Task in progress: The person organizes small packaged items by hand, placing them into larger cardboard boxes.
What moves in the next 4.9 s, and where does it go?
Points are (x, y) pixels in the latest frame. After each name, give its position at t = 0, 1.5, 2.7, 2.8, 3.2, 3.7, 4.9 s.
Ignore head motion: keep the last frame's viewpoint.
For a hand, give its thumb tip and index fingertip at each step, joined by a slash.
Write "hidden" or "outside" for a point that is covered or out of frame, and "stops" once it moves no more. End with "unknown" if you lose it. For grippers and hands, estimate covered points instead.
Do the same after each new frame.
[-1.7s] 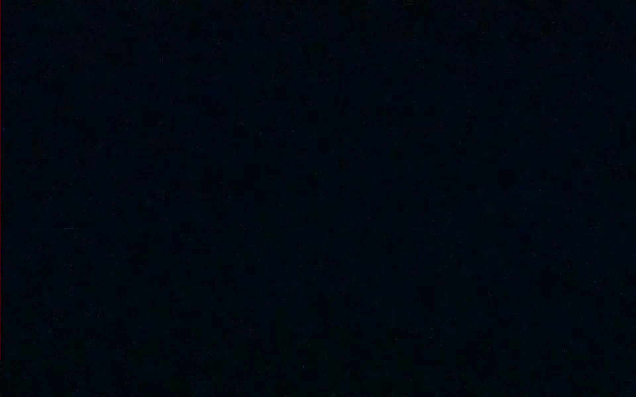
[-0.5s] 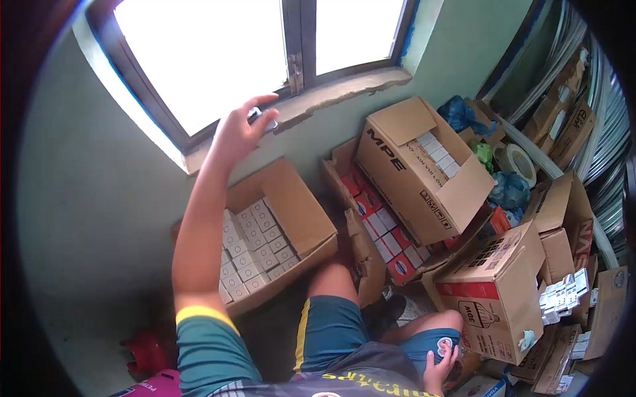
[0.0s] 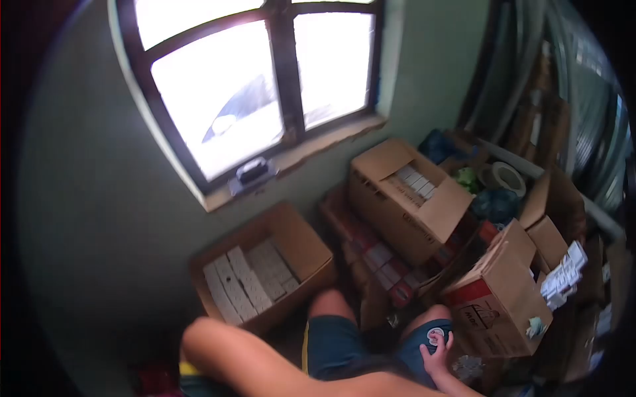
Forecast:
small white light bulb box: hidden hidden (565, 274) (562, 284) (522, 305) (557, 325) (561, 353)
right hand: (421, 349)/(433, 338) (544, 339)/(549, 324) (565, 282)/(573, 266) (560, 292)/(570, 276) (521, 316)/(533, 304) (554, 330)/(567, 323) (567, 361)/(564, 343)

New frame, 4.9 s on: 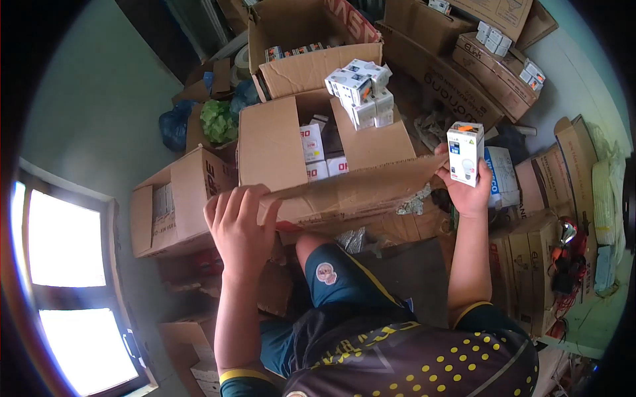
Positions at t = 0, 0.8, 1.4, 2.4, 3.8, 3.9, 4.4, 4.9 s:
crumpled pale green cloth: hidden hidden hidden hidden (535, 217) (570, 231) (569, 269) (569, 269)
OPRO 30W cardboard carton: (328, 164) (336, 191) (322, 163) stops
small white light bulb box: (465, 153) (495, 201) (400, 178) (393, 169) stops
left hand: (277, 204)/(261, 193) (278, 246)/(267, 237) (274, 171)/(263, 146) (311, 185)/(298, 159) (316, 184)/(298, 156) (318, 185)/(297, 156) (387, 193)/(398, 158) (401, 181)/(396, 151)
right hand: (486, 161)/(454, 143) (501, 225)/(488, 189) (417, 203)/(434, 167) (375, 276)/(374, 270) (556, 246)/(556, 240) (583, 259)/(585, 256) (510, 237)/(515, 219) (499, 288)/(501, 275)

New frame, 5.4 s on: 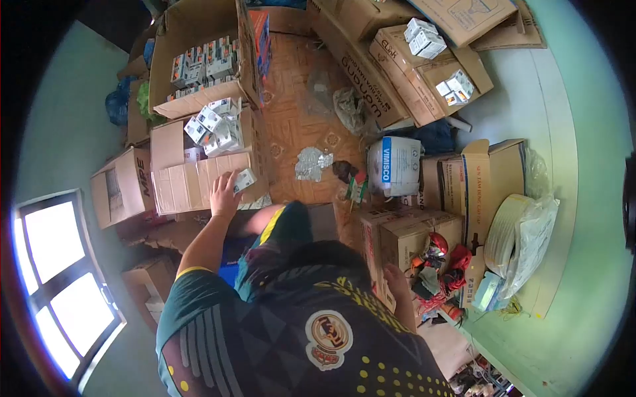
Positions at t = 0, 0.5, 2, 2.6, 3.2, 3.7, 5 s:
small white light bulb box: (242, 180) (328, 111) outside (200, 41) hidden hidden hidden
small white light bulb box: hidden hidden (204, 131) (200, 119) (224, 59) (222, 80) (222, 80)
small white light bulb box: hidden hidden (175, 107) (175, 107) (175, 107) (171, 103) (189, 42)
small white light bulb box: hidden hidden (225, 92) (225, 92) (225, 92) (207, 94) (209, 82)
left hand: (243, 194)/(238, 170) (330, 128)/(318, 103) (215, 112)/(191, 113) (201, 100)/(177, 112) (226, 55)/(209, 56) (218, 69)/(198, 77) (223, 73)/(201, 86)
right hand: (385, 270)/(387, 265) (402, 162)/(407, 146) outside (206, 38)/(194, 43) (183, 84)/(171, 90) (177, 91)/(167, 100) (187, 44)/(181, 35)

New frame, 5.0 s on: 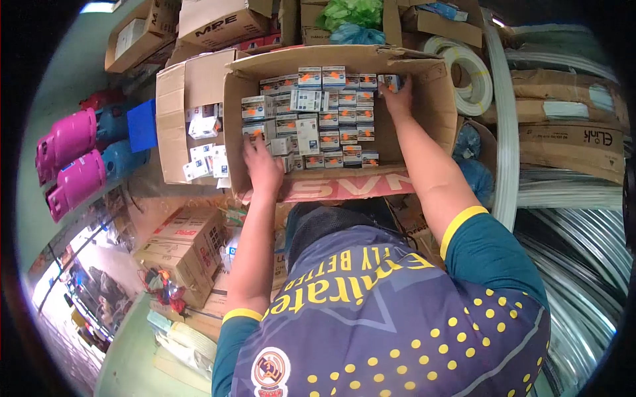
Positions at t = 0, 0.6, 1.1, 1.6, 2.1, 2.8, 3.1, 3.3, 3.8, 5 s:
small white light bulb box: (390, 83) (391, 84) (391, 84) (391, 84) (391, 84) (399, 84) (401, 83) stops
small white light bulb box: (255, 149) (266, 157) (391, 124) (404, 108) (409, 106) stops
small white light bulb box: (255, 132) (255, 132) (255, 132) (255, 132) (260, 130) (271, 129) (269, 125) (268, 128) (263, 130) (263, 130)
left hand: (276, 158)/(258, 134) (273, 155)/(252, 130) (392, 149)/(382, 108) (259, 150)/(231, 129) (272, 131)/(240, 128) (280, 138)/(248, 124) (280, 138)/(267, 112) (280, 137)/(267, 116) (274, 140)/(247, 118) (273, 141)/(246, 116)
right hand: (379, 84)/(405, 73) (358, 147)/(366, 121) (399, 102)/(376, 99) (408, 112)/(400, 104) (381, 98)/(376, 91) (405, 87)/(395, 83) (407, 89)/(396, 86) (406, 91)/(393, 89) (326, 93)/(337, 71) (345, 101)/(342, 76)

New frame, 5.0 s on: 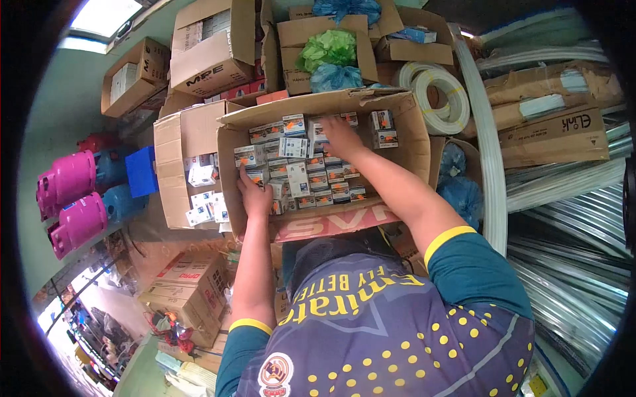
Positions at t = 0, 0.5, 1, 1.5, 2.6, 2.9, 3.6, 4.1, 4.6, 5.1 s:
small white light bulb box: (318, 132) (352, 127) (362, 125) (362, 119) stops
small white light bulb box: (256, 177) (256, 178) (256, 179) (256, 179) (352, 177) (347, 169) (339, 183) (339, 183) (339, 183) (333, 181)
small white light bulb box: (248, 156) (248, 156) (248, 156) (248, 156) (248, 156) (248, 156) (272, 160) (377, 139) (367, 135) (366, 138)
left hand: (266, 186)/(240, 164) (266, 186)/(240, 164) (265, 187)/(240, 166) (265, 188)/(241, 166) (340, 209)/(333, 173) (276, 206)/(260, 181) (270, 183)/(266, 146) (339, 189)/(318, 132) (280, 259)/(251, 241) (295, 232)/(279, 210)
right hand: (327, 143)/(322, 120) (355, 138)/(357, 116) (373, 130)/(363, 113) (363, 133)/(361, 116) (369, 188)/(356, 160) (358, 179)/(353, 156) (349, 186)/(356, 144) (389, 152)/(383, 126) (378, 146)/(369, 120) (337, 191)/(324, 165)

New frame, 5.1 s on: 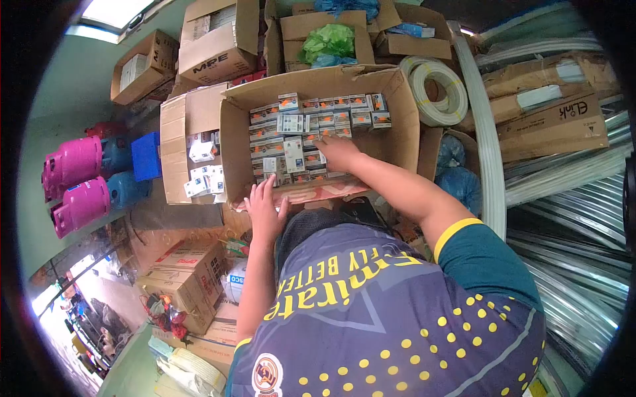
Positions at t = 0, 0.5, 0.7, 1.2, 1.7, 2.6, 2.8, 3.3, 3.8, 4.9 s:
small white light bulb box: (269, 165) (269, 165) (269, 165) (269, 165) (269, 165) (268, 167) (273, 165) (286, 166) (334, 154) (383, 156)
small white light bulb box: (324, 152) (376, 141) stops
small white light bulb box: (290, 123) (290, 123) (290, 123) (291, 124) (314, 127) (362, 135) (351, 135) stops
left hand: (286, 199)/(271, 177) (288, 196)/(275, 176) (288, 195)/(276, 177) (287, 195)/(277, 176) (308, 185)/(288, 152) (271, 183)/(255, 161) (278, 173)/(257, 151) (279, 172)/(264, 153) (289, 188)/(283, 167) (279, 180)/(277, 172)
right hand: (329, 164)/(317, 140) (383, 145)/(379, 127) (377, 140)/(372, 124) (305, 136)/(305, 111) (332, 154)/(336, 118) (374, 144)/(362, 123) (351, 148)/(342, 123) (293, 182)/(299, 152) (329, 152)/(338, 137) (389, 161)/(378, 141)

